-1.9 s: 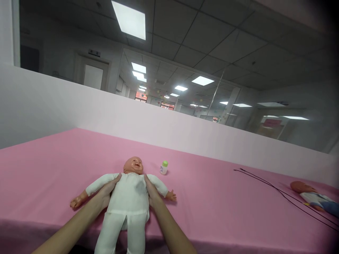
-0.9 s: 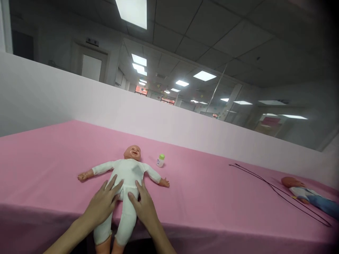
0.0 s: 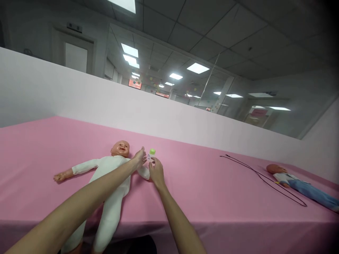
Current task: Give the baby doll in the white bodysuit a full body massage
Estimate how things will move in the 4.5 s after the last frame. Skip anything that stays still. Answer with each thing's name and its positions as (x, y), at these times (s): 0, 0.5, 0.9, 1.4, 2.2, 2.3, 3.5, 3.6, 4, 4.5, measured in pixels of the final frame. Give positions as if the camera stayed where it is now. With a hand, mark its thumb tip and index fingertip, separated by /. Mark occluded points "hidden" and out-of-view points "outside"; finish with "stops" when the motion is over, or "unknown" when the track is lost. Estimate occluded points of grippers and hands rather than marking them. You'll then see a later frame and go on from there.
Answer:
left hand: (146, 147)/(149, 151) (143, 143)/(149, 149) (121, 141)/(134, 141) (103, 151)/(126, 148) (122, 135)/(123, 138) (121, 137)/(124, 142) (121, 144)/(122, 142) (121, 144)/(122, 142) (120, 142)/(121, 143) (119, 143)/(121, 143)
right hand: (151, 163)/(150, 158) (145, 156)/(147, 149) (127, 148)/(132, 140) (88, 171)/(106, 147) (129, 140)/(133, 140) (129, 141)/(131, 141) (125, 145)/(128, 143) (125, 145)/(128, 144) (129, 144)/(127, 144) (125, 146)/(128, 144)

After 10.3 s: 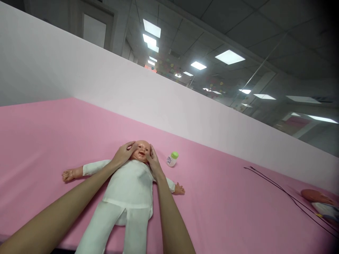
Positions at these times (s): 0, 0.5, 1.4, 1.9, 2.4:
left hand: (138, 145)/(138, 142) (138, 145)/(141, 142) (134, 147)/(138, 143) (114, 163)/(113, 165) (92, 166)/(99, 160)
right hand: (144, 154)/(150, 143) (147, 155)/(151, 143) (154, 151)/(151, 145) (157, 172)/(156, 178) (174, 184)/(172, 183)

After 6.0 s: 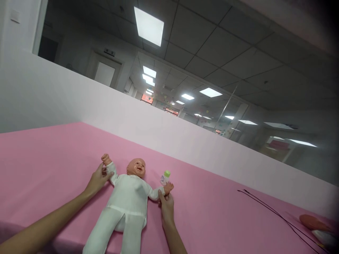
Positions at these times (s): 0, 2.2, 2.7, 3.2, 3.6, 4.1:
left hand: (114, 169)/(111, 164) (113, 181)/(118, 177) (111, 177)/(112, 175) (111, 175)/(110, 167) (99, 170)/(96, 164) (106, 173)/(103, 170)
right hand: (160, 187)/(160, 189) (151, 198)/(148, 192) (154, 194)/(155, 190) (156, 194)/(157, 190) (169, 193)/(172, 190) (167, 198)/(167, 192)

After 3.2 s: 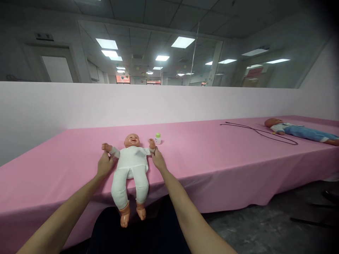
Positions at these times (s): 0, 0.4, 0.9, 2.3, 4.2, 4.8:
left hand: (113, 154)/(110, 150) (103, 155)/(99, 153) (109, 155)/(106, 154) (138, 137)/(150, 136) (135, 157)/(136, 154) (134, 154)/(133, 151)
right hand: (152, 151)/(153, 149) (161, 146)/(164, 144) (163, 150)/(162, 147) (143, 141)/(144, 133) (133, 159)/(130, 150) (136, 153)/(140, 148)

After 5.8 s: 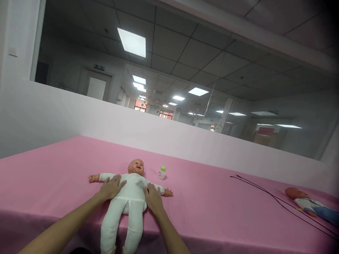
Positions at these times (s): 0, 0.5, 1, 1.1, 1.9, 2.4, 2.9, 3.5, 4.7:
right hand: (145, 187)/(145, 185) (162, 188)/(165, 191) (152, 182)/(157, 179) (148, 184)/(154, 178) (146, 175)/(146, 174) (145, 178)/(146, 177) (146, 177)/(147, 176) (148, 174)/(146, 182) (148, 173)/(147, 180)

